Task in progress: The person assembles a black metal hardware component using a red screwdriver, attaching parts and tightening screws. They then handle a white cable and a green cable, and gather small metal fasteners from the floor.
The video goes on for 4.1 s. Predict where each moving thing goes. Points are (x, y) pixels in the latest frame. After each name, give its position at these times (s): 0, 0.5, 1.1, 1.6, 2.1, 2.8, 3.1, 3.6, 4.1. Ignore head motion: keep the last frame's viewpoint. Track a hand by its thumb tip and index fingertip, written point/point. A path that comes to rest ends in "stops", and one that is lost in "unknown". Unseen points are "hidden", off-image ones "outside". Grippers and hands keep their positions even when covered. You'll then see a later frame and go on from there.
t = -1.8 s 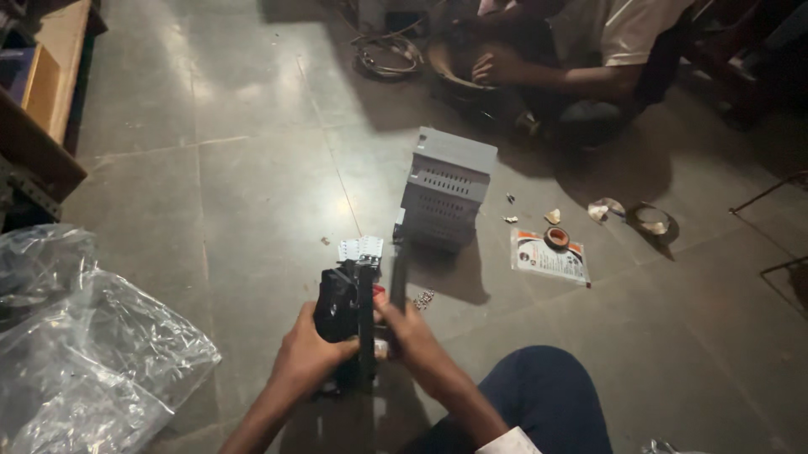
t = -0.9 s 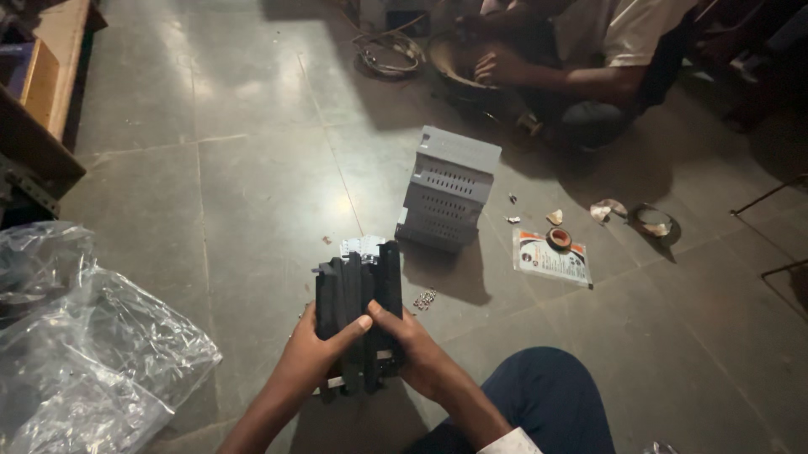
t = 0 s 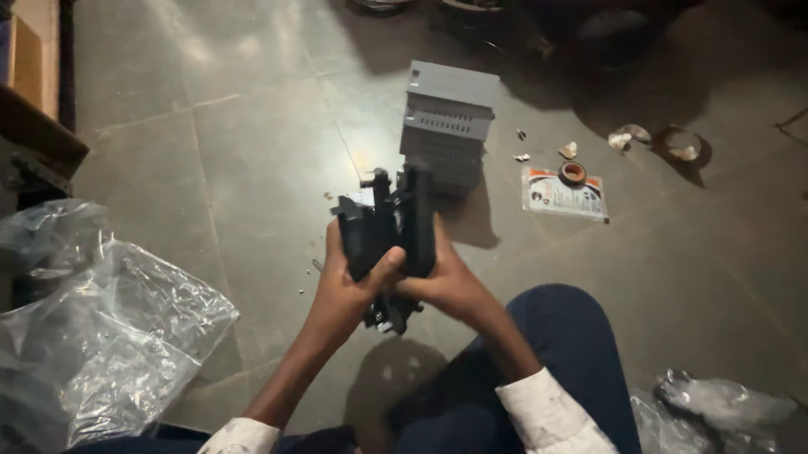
bunch of black metal brackets: (385, 240) (541, 200) (517, 223) (512, 225) (491, 237) stops
left hand: (396, 252)/(364, 218) (553, 203)/(508, 171) (520, 184)/(491, 196) (517, 244)/(487, 211) (282, 290)/(284, 272) (327, 305)/(327, 301) (323, 305)/(326, 296) (309, 297)/(305, 281) (314, 309)/(309, 298)
right hand: (391, 286)/(405, 216) (535, 234)/(545, 194) (523, 218)/(550, 221) (522, 219)/(567, 209) (470, 230)/(473, 221) (380, 312)/(385, 303) (366, 293)/(369, 285) (354, 306)/(358, 293) (362, 291)/(371, 291)

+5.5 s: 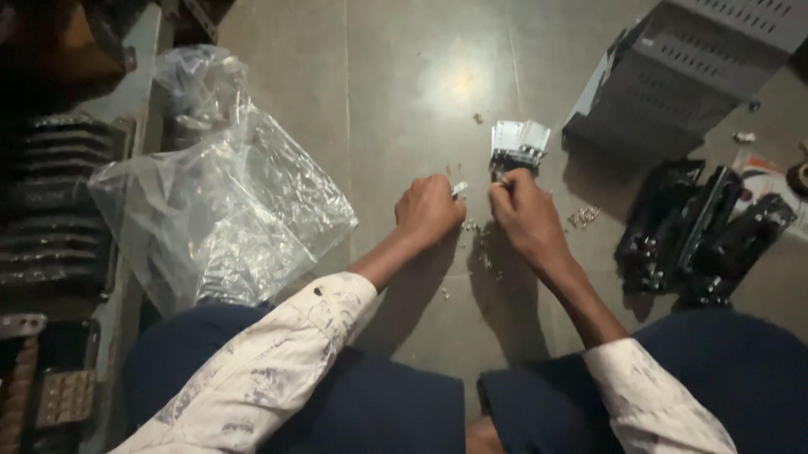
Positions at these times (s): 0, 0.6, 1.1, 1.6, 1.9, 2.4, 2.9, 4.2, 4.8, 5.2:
bunch of flat dark metal strips: (477, 188) (499, 199) (505, 209) (522, 217) (522, 214) (545, 203) (519, 215) hidden hidden hidden
left hand: (457, 207)/(444, 204) (506, 203)/(490, 198) (496, 231)/(502, 208) (519, 258)/(534, 186) (497, 245)/(490, 196) (473, 269)/(464, 252) (514, 216)/(490, 215) (430, 187)/(405, 183) (423, 198)/(401, 193) (426, 210)/(404, 202)
right hand: (498, 191)/(506, 194) (519, 181)/(495, 185) (517, 184)/(493, 197) (522, 192)/(502, 192) (539, 180)/(524, 176) (561, 169)/(541, 176) (533, 189)/(512, 200) (764, 316)/(783, 310) (772, 308)/outside (612, 195)/(610, 185)

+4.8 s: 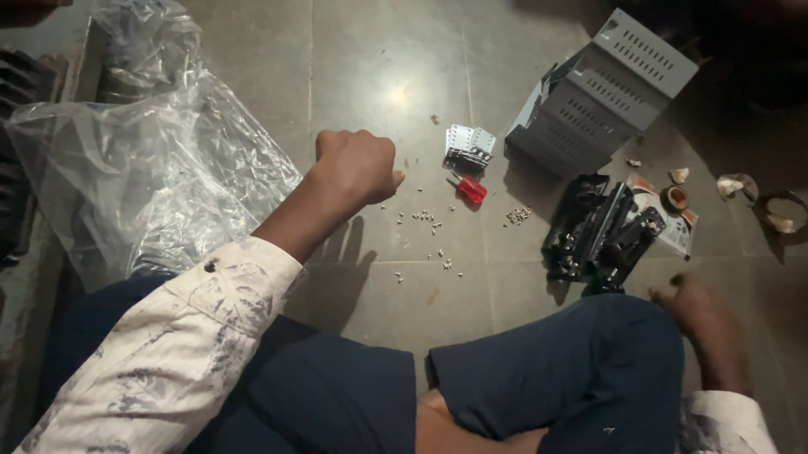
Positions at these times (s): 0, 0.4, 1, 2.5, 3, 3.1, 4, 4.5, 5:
green and white flexible strip: hidden hidden (470, 216) (490, 184) (507, 122) (503, 129) (455, 198) (509, 246) (446, 228)
left hand: (398, 176)/(375, 171) (399, 188)/(376, 181) (384, 191)/(375, 186) (404, 95)/(395, 110) (377, 67)/(378, 57) (362, 65)/(367, 54) (366, 99)/(377, 86) (426, 230)/(423, 221) (409, 212)/(402, 187)
right hand: (655, 288)/(679, 280) (555, 188)/(553, 180) (492, 193)/(490, 184) (511, 195)/(502, 205) (578, 165)/(554, 151) (570, 177)/(549, 158) (498, 208)/(494, 198) (586, 231)/(601, 230) (478, 241)/(486, 237)

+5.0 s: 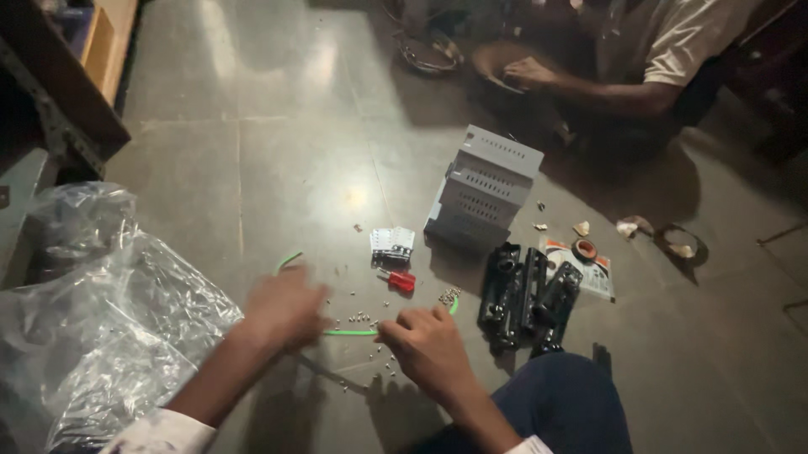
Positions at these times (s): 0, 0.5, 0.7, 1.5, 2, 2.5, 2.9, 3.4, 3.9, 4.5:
green and white flexible strip: (353, 333) (330, 307) (325, 312) (255, 339) (335, 283) (325, 246) (328, 243) (415, 115) stops
left hand: (323, 324)/(315, 302) (297, 314)/(299, 315) (311, 322)/(306, 320) (360, 331)/(362, 330) (320, 284)/(305, 286) (281, 235)/(262, 236) (242, 264)/(229, 278) (279, 201)/(275, 201) (299, 282)/(277, 281) (315, 315)/(303, 303)
right hand: (380, 340)/(387, 334) (405, 313)/(417, 305) (397, 316)/(409, 313) (381, 330)/(397, 332) (410, 295)/(425, 297) (449, 271)/(443, 276) (455, 271)/(444, 289) (426, 221)/(418, 214) (424, 284)/(422, 279) (373, 328)/(361, 310)

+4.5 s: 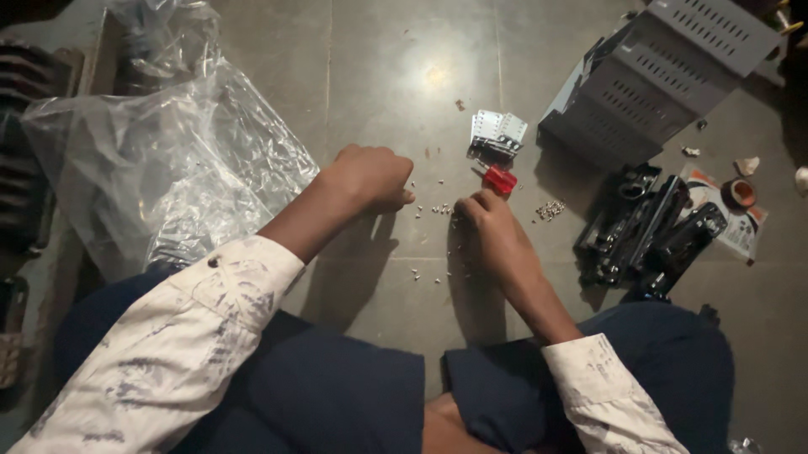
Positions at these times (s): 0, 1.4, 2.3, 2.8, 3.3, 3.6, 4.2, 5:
handful of small silver screws: (438, 217) (438, 217) (433, 226) (417, 207) (420, 206) (423, 206) (427, 206) (425, 182)
left hand: (410, 198)/(396, 181) (388, 192)/(368, 177) (384, 191)/(366, 176) (366, 171)/(354, 159) (357, 168)/(352, 163) (346, 168)/(351, 165) (432, 141)/(423, 192) (427, 148)/(436, 170)
right hand: (471, 228)/(460, 204) (443, 281)/(459, 252) (431, 236)/(442, 220) (373, 219)/(423, 173) (383, 234)/(368, 200) (417, 263)/(381, 226) (420, 236)/(412, 226) (466, 215)/(485, 186)

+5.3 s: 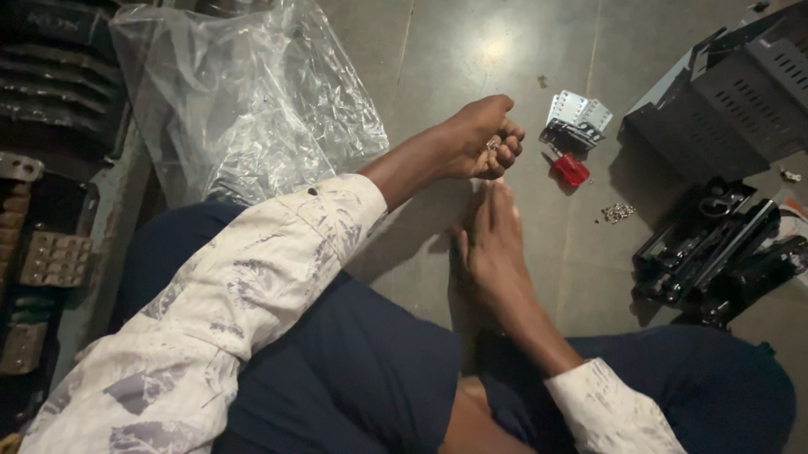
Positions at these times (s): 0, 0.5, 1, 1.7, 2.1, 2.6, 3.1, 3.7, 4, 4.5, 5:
handful of small silver screws: (494, 146) (492, 148) (484, 153) (486, 154) (486, 138) (486, 136) (491, 163) (496, 194) (495, 159) (500, 109) (485, 149)
left hand: (512, 108)/(516, 133) (512, 108)/(516, 135) (503, 115)/(511, 144) (509, 120)/(515, 142) (509, 103)/(513, 127) (511, 98)/(514, 124) (516, 127)/(513, 150) (528, 166)/(530, 192) (515, 134)/(523, 150) (530, 71)/(529, 98) (509, 121)/(512, 139)
right hand: (459, 234)/(490, 190) (481, 239)/(474, 219) (490, 223)/(496, 213) (538, 197)/(538, 172) (488, 237)/(477, 195) (500, 235)/(492, 212) (522, 194)/(529, 186) outside (635, 110)/(646, 86) (593, 203)/(595, 190) (489, 219)/(497, 212)

